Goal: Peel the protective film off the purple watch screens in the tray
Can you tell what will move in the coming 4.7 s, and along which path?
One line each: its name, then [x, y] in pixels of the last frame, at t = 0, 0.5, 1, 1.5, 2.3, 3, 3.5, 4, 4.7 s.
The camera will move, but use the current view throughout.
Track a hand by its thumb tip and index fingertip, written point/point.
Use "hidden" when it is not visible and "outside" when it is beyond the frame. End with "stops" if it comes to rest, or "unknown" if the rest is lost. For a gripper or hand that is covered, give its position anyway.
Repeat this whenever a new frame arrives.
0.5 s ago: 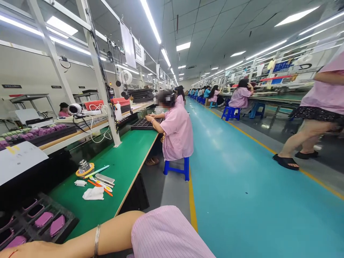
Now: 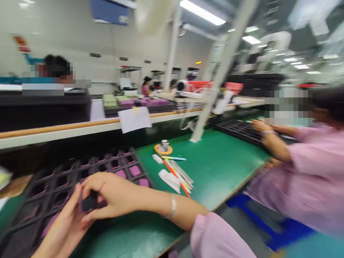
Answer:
purple smartwatch: [90, 201] [93, 181] [93, 184] [92, 184] [92, 185] [95, 187] [91, 198] [22, 245] [18, 247]
clear protective film: hidden hidden [91, 183] [87, 169] [87, 181] hidden hidden hidden hidden
left hand: [90, 185]/[98, 189] [84, 166]/[101, 173] [82, 167]/[106, 176] [81, 167]/[105, 175] [82, 169]/[102, 177] [85, 170]/[99, 185] [89, 178]/[96, 187] [25, 227]/[26, 232] [39, 213]/[35, 210]
right hand: [80, 230]/[84, 202] [93, 186]/[94, 186] [93, 190]/[95, 185] [94, 192]/[93, 169] [114, 184]/[89, 183] [89, 197]/[87, 177] [89, 204]/[89, 178] [112, 187]/[108, 181] [96, 190]/[96, 183]

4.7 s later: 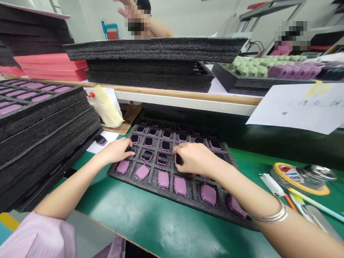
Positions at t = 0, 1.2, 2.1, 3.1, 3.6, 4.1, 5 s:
stack of purple smartwatches: hidden [220, 182] [214, 171] [215, 172] [216, 174] [206, 174] [219, 174]
left hand: [133, 151]/[131, 147] [206, 143]/[198, 153] [217, 151]/[216, 164] [235, 204]/[228, 170] [235, 206]/[230, 174] [231, 200]/[221, 164] [243, 199]/[237, 171]
right hand: [174, 162]/[175, 155] [217, 185]/[214, 165] [194, 176]/[213, 135] [198, 186]/[215, 134] [208, 187]/[223, 133] [219, 199]/[231, 142] [200, 184]/[237, 133]

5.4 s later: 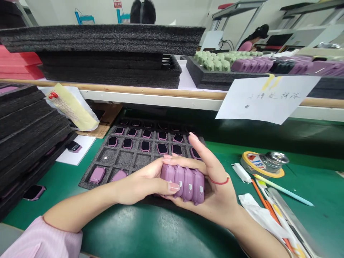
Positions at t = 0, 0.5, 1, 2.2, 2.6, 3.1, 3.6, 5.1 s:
stack of purple smartwatches: [183, 183] [179, 183] [173, 177] [176, 176] [175, 183] [178, 183] [175, 180] [154, 178]
left hand: [186, 186]/[187, 170] [188, 187]/[186, 169] [187, 180]/[184, 168] [181, 193]/[175, 145] [184, 227]/[167, 147] [187, 198]/[180, 172] [186, 212]/[180, 171] [162, 172]/[176, 171]
right hand: [165, 190]/[189, 136] [163, 189]/[186, 138] [161, 181]/[180, 137] [156, 186]/[177, 132] [156, 192]/[175, 145] [161, 196]/[187, 139] [160, 198]/[186, 138] [171, 187]/[173, 186]

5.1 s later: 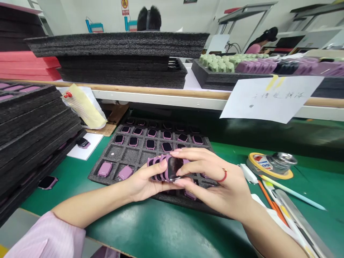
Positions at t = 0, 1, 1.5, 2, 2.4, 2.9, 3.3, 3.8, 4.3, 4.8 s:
stack of purple smartwatches: [160, 168] [155, 171] [154, 171] [154, 172] [154, 173] [154, 171] [144, 153] [158, 174] [157, 178] [152, 179]
purple smartwatch: [174, 168] [172, 173] [172, 176] [173, 177] [174, 173] [176, 178] [170, 153] hidden hidden hidden
purple smartwatch: hidden hidden hidden hidden hidden hidden [147, 151] [166, 170] [171, 174] [168, 176]
clear protective film: [175, 168] [188, 144] [167, 147] [171, 161] [174, 172] hidden hidden hidden hidden hidden
clear protective film: hidden hidden hidden hidden hidden hidden hidden [167, 170] [174, 166] [160, 150]
left hand: [169, 162]/[181, 163] [161, 163]/[181, 164] [158, 162]/[184, 171] [161, 165]/[180, 165] [163, 167]/[179, 168] [172, 172]/[174, 166] [150, 135]/[150, 142] [166, 149]/[176, 171] [166, 154]/[178, 170] [162, 151]/[182, 170]
right hand: [177, 175]/[179, 174] [196, 169]/[202, 154] [172, 190]/[177, 152] unknown

